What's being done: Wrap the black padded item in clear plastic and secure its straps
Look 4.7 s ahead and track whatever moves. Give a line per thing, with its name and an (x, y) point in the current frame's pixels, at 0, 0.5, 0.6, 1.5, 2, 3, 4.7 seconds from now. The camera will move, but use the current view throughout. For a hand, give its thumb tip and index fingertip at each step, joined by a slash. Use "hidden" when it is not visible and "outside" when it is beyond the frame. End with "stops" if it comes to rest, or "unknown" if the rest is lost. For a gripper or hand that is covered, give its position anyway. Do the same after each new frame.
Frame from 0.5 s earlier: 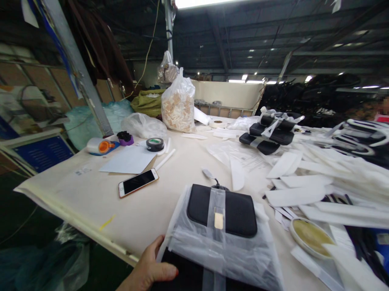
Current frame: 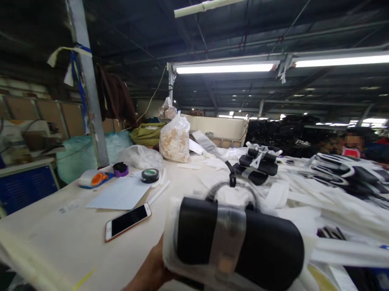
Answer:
black padded bag with plastic-wrapped straps: (234, 247) (216, 277) (216, 278) (216, 284) (214, 281) (215, 284) (216, 276)
left hand: (178, 269)/(178, 241) (180, 231)/(183, 218) (178, 229)/(184, 218) (203, 276)/(200, 282) (228, 275)/(232, 285) outside outside/(186, 261)

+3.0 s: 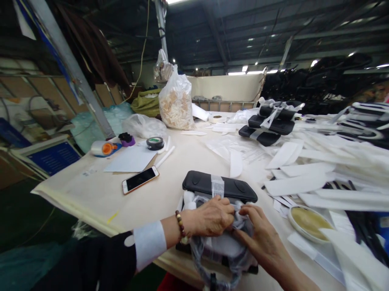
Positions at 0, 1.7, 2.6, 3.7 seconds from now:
black padded bag with plastic-wrapped straps: (219, 220) (215, 214) stops
left hand: (229, 225)/(225, 224) (188, 227)/(190, 205) (182, 213)/(187, 212) (181, 216)/(185, 217)

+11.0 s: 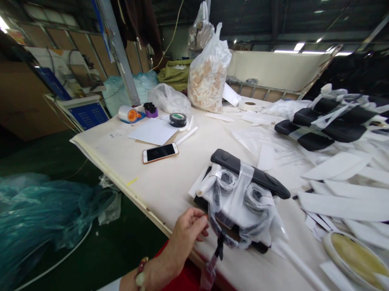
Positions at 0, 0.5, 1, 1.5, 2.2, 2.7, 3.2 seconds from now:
white foam tube: hidden (231, 232) (230, 233) (241, 233) hidden hidden hidden
left hand: (207, 219)/(206, 222) (218, 218)/(215, 218) (229, 221)/(217, 213) (226, 225)/(216, 214) (235, 252)/(244, 239) (238, 236)/(239, 244) (235, 239)/(233, 249)

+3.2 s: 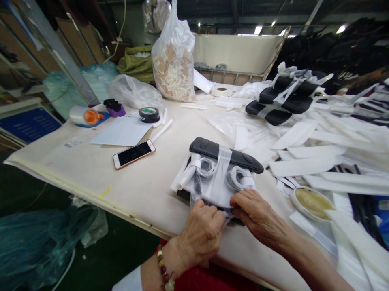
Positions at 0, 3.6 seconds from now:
wide white foam strip: (362, 238) (342, 169)
right hand: (236, 207)/(233, 213) (367, 175)/(360, 172)

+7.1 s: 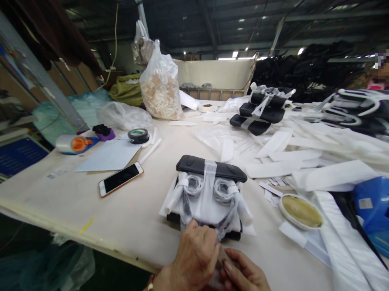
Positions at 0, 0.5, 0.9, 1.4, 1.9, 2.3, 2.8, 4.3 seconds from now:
left hand: (214, 239)/(216, 249) (211, 249)/(216, 240) (206, 238)/(212, 243) (202, 234)/(203, 231) (204, 232)/(210, 240) (211, 237)/(216, 239) (222, 240)/(224, 237) (222, 243)/(228, 241)

